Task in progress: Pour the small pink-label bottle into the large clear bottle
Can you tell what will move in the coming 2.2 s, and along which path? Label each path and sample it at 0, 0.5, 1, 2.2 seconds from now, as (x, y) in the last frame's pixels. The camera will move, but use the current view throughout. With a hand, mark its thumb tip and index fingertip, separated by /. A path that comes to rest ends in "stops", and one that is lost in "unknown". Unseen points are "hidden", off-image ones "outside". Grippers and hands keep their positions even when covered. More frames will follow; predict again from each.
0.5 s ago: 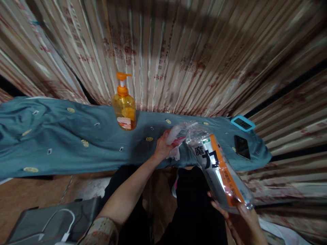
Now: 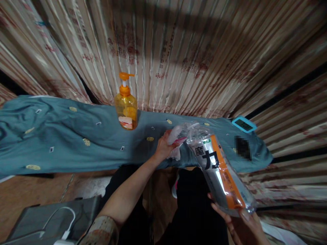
right hand: (241, 203)/(230, 185) (239, 201)/(231, 185) (238, 201)/(231, 185) (234, 201)/(227, 188)

